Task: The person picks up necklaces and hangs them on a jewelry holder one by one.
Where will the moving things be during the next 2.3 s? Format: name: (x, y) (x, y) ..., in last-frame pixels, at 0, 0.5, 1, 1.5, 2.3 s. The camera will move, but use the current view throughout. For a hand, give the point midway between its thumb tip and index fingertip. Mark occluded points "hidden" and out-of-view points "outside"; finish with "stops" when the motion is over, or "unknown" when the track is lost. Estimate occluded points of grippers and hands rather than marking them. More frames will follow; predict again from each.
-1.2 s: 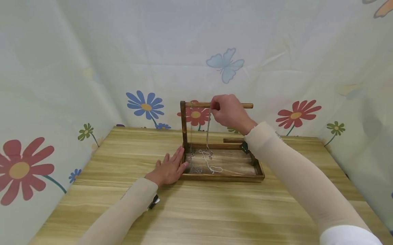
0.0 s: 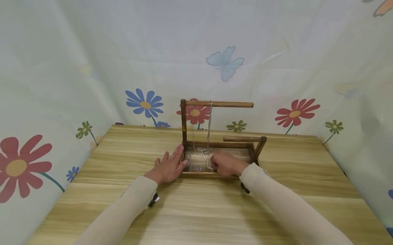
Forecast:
white necklace: (208, 161) (208, 159) (209, 144) (209, 146) (220, 129)
right hand: (215, 164) (207, 152) (205, 130) (206, 118) (220, 103)

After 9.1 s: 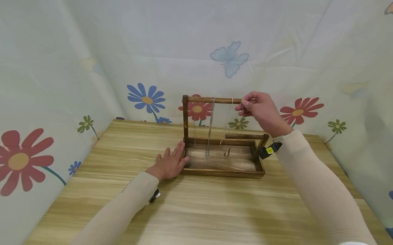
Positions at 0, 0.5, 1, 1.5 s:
thin chain necklace with dark pendant: (234, 131) (247, 126) (258, 120) (246, 119)
right hand: (237, 104) (252, 94) (262, 90) (254, 89)

